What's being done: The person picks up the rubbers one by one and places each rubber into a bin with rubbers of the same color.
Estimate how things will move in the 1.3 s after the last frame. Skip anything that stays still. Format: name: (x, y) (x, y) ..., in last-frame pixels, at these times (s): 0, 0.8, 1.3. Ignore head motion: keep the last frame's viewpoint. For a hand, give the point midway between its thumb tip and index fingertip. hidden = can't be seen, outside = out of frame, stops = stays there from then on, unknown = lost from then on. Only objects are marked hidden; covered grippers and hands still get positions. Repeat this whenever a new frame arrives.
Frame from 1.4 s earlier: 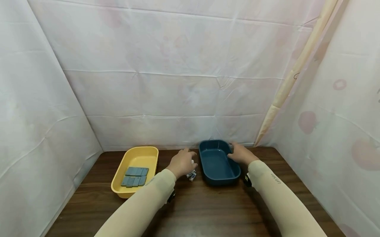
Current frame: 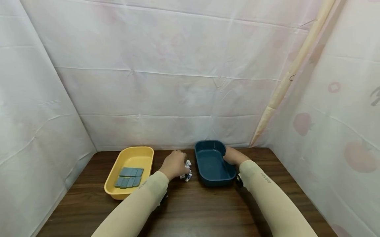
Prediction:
white rubber with printed sleeve: hidden (211, 163) (220, 171)
left hand: (186, 169) (212, 167) (219, 174)

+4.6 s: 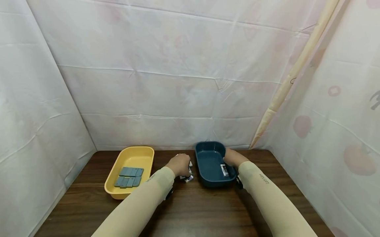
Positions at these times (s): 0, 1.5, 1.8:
white rubber with printed sleeve: (190, 170) (216, 171) (219, 172)
left hand: (187, 173) (215, 174) (217, 175)

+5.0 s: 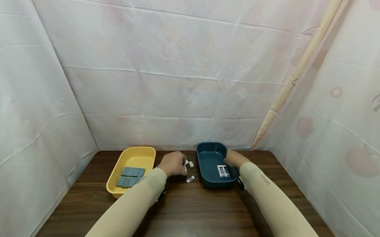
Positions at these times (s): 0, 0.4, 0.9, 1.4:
white rubber with printed sleeve: (185, 166) (194, 157) (212, 165) (218, 171)
left hand: (184, 170) (196, 160) (212, 169) (216, 175)

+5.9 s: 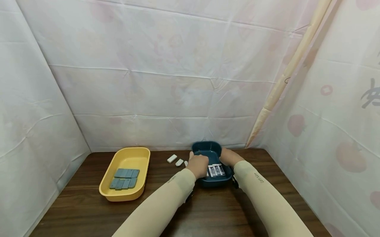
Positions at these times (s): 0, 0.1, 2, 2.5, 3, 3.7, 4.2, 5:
rounded white rubber: (179, 163) (179, 163) hidden (181, 160) (182, 158) (198, 156) hidden hidden
left hand: (204, 172) (205, 172) (180, 162) (179, 165) (179, 163) (199, 158) (201, 170) (202, 174)

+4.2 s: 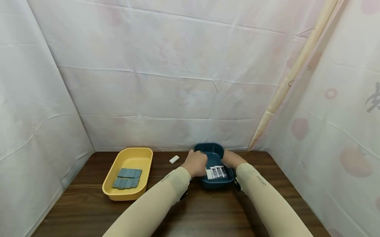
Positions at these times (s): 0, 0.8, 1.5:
left hand: (203, 172) (204, 176) (188, 150)

